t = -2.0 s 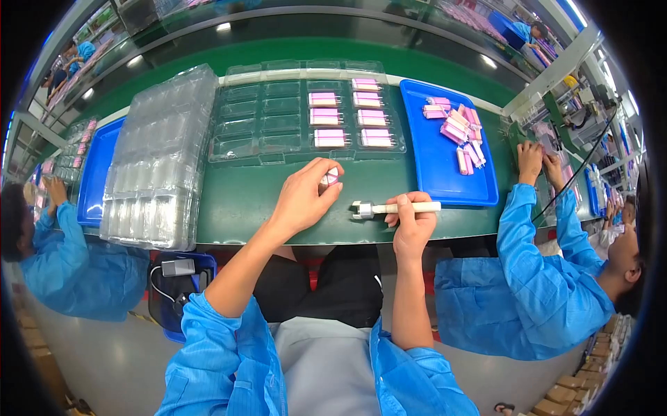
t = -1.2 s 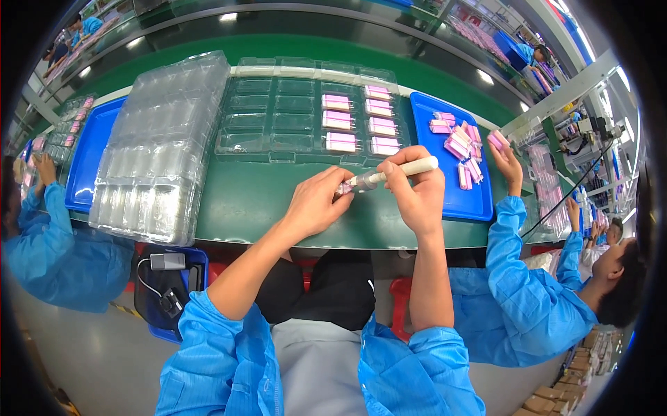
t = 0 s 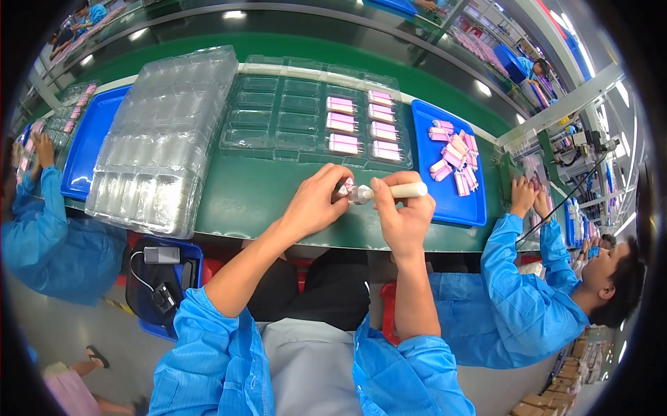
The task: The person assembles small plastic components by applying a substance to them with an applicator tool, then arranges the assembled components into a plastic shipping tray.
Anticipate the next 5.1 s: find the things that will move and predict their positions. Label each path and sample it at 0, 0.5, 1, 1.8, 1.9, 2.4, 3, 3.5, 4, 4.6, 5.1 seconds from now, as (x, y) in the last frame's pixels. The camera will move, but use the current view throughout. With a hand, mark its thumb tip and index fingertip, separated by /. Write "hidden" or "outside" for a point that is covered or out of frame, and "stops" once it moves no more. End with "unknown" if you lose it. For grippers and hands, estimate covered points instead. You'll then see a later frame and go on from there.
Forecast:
white-handled applicator tool: (386, 192) (381, 205) (379, 201) (390, 217) (390, 217) (387, 218) (387, 218) (396, 216) (400, 206) (383, 202) (390, 210)
pink and white charger plug: (345, 187) (348, 187) (344, 186) (355, 75) (352, 79) (342, 90) stops
pink and white charger plug: (441, 170) (441, 170) (441, 170) (441, 170) (441, 170) (441, 170) (437, 162) (347, 189) (339, 196) stops
left hand: (343, 199)/(347, 181) (347, 199)/(344, 178) (346, 200)/(349, 178) (361, 73)/(357, 66) (357, 79)/(351, 64) (399, 126)/(402, 102) (436, 163)/(433, 156) (350, 199)/(346, 186) (343, 202)/(336, 192) (340, 204)/(340, 191) (346, 208)/(347, 192)
right hand: (372, 182)/(382, 187) (366, 191)/(376, 199) (367, 188)/(377, 198) (394, 205)/(397, 209) (393, 205)/(395, 209) (388, 207)/(390, 211) (388, 206)/(389, 212) (402, 203)/(403, 207) (398, 193)/(402, 196) (371, 191)/(381, 196) (381, 198)/(389, 203)

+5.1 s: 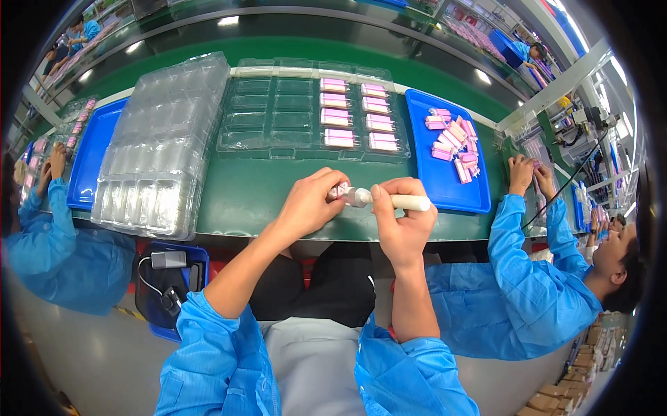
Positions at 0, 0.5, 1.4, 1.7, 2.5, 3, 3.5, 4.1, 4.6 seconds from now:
white-handled applicator tool: (386, 200) (375, 200) (371, 208) (397, 211) (386, 214) (385, 213) (387, 211) (391, 211) (406, 198)
pink and white charger plug: (339, 190) (337, 193) (340, 192) (324, 178) (379, 66) (374, 71) (369, 77) stops
pink and white charger plug: (443, 151) (443, 151) (443, 151) (443, 151) (443, 151) (443, 151) (441, 153) (365, 169) (337, 189)
left hand: (344, 203)/(345, 186) (340, 203)/(343, 185) (343, 201)/(343, 180) (336, 184)/(335, 166) (382, 70)/(375, 59) (391, 90)/(385, 68) (435, 159)/(440, 143) (369, 178)/(362, 167) (344, 195)/(338, 186)
right hand: (375, 188)/(384, 193) (362, 189)/(371, 195) (356, 196)/(366, 204) (397, 199)/(401, 205) (382, 204)/(387, 208) (382, 202)/(385, 208) (382, 200)/(384, 207) (391, 199)/(395, 204) (403, 188)/(409, 189)

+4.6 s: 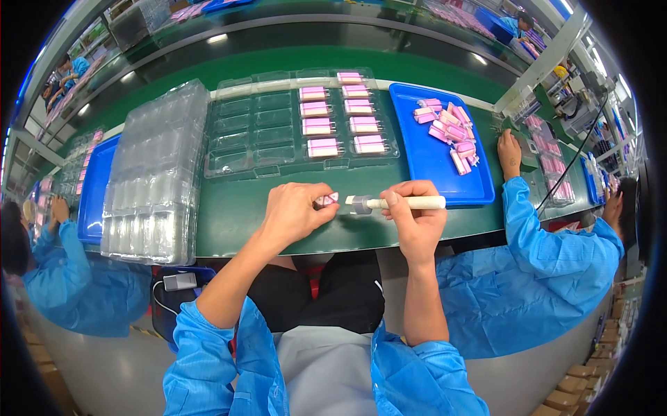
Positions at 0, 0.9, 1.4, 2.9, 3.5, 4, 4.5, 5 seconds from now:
white-handled applicator tool: (394, 203) (368, 188) (372, 202) (359, 214) (401, 207) (399, 211) (391, 216) (399, 218)
pink and white charger plug: (326, 200) (328, 204) (332, 202) (334, 202) (319, 199) (316, 150) (310, 69) (311, 74)
left hand: (334, 205)/(329, 196) (342, 211)/(342, 194) (341, 211)/(338, 195) (338, 212)/(341, 186) (295, 174)/(334, 171) (297, 126)/(328, 124) (320, 66)/(312, 56) (339, 85)/(327, 68)
right hand: (389, 193)/(397, 193) (355, 183)/(365, 183) (358, 192)/(368, 196) (344, 203)/(356, 211) (411, 189)/(411, 196) (406, 198)/(406, 202) (395, 204)/(398, 209) (407, 205)/(409, 208)

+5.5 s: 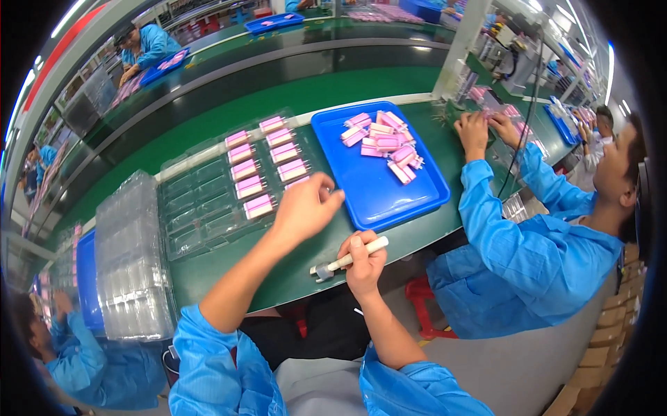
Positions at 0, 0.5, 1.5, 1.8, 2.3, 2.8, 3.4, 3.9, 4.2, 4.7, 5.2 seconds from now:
white-handled applicator tool: (349, 258) (343, 261) (344, 258) (346, 258) (353, 254) (357, 247) stops
blue plastic tray: (379, 164) (377, 162) (378, 161) (377, 155) (283, 115) (96, 209) (83, 229) (70, 227) (67, 228) (57, 251) (56, 205)
pile of pink charger plugs: (385, 140) (380, 141) (382, 140) (381, 138) (274, 89) (89, 198) (81, 243) (79, 253) (85, 268) (88, 274) (88, 274)
left hand: (342, 195)/(328, 190) (357, 205)/(335, 209) (358, 195)/(345, 195) (355, 181)/(356, 187) (270, 170)/(285, 167) (108, 225)/(117, 214) (103, 243)/(106, 235) (94, 242)/(97, 233) (93, 242)/(95, 233) (83, 249)/(81, 246) (85, 224)/(89, 216)
right hand: (356, 237)/(352, 248) (345, 238)/(344, 250) (344, 237)/(343, 248) (346, 238)/(347, 248) (363, 228)/(362, 241) (365, 219)/(363, 235) (366, 215)/(364, 231) (368, 213)/(366, 229) (366, 214)/(364, 229) (366, 212)/(364, 228) (364, 218)/(364, 234)

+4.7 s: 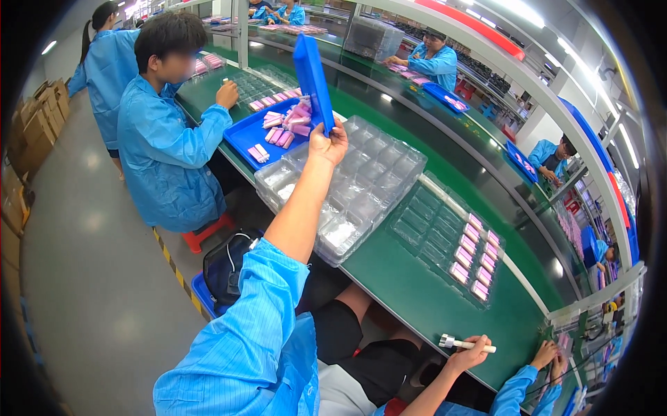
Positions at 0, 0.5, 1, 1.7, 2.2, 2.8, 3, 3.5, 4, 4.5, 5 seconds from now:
white-handled applicator tool: (467, 345) (466, 347) (456, 351) (454, 348) (456, 347) (460, 353) (459, 353) (455, 345) (451, 342) (450, 338) (458, 342)
pink and white charger plug: hidden hidden hidden (521, 301) (521, 301) (521, 301) (521, 301) (521, 301) (521, 301) (515, 296) (452, 278)
blue plastic tray: (314, 84) (380, 82) (518, 278) (513, 320) stops
left hand: (327, 117)/(330, 114) (375, 123)/(382, 125) (491, 283)/(487, 291) (465, 320)/(462, 321) (446, 285)/(459, 267) (445, 275)/(455, 257) (444, 275)/(454, 258) (439, 273)/(452, 252) (512, 304)/(525, 295) (514, 301)/(514, 297) (458, 288)/(461, 279)
right hand: (488, 336)/(477, 342) (485, 337)/(475, 344) (474, 346)/(465, 349) (468, 342)/(459, 346) (475, 341)/(466, 345) (480, 345)/(471, 349) (478, 345)/(470, 348) (473, 337)/(464, 341) (460, 332)/(452, 337) (458, 328)/(452, 333) (473, 332)/(464, 337)

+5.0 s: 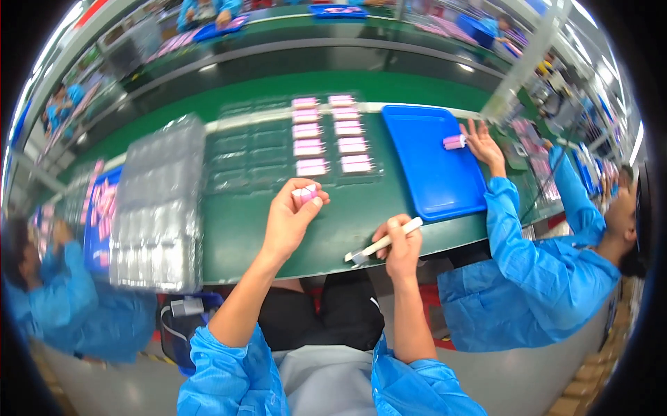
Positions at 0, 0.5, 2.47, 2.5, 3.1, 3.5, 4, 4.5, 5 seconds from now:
white-handled applicator tool: (384, 241) (360, 221) (356, 222) (354, 222) (332, 232) (340, 240) (327, 249) (357, 242) (382, 224)
pink and white charger plug: (305, 194) (300, 224) (311, 229) (311, 229) (306, 235) (307, 233) (310, 233) (294, 228) (259, 159)
left hand: (320, 199)/(318, 186) (310, 224)/(308, 218) (314, 235)/(309, 220) (318, 234)/(313, 220) (311, 243)/(307, 221) (312, 246)/(306, 226) (313, 244)/(306, 226) (301, 235)/(297, 213) (268, 154)/(267, 145)
right hand: (392, 218)/(387, 230) (364, 201)/(362, 207) (327, 220)/(334, 220) (332, 220)/(339, 222) (310, 230)/(319, 231) (316, 236)/(325, 237) (305, 243)/(313, 247) (348, 231)/(353, 235) (382, 209)/(382, 217)

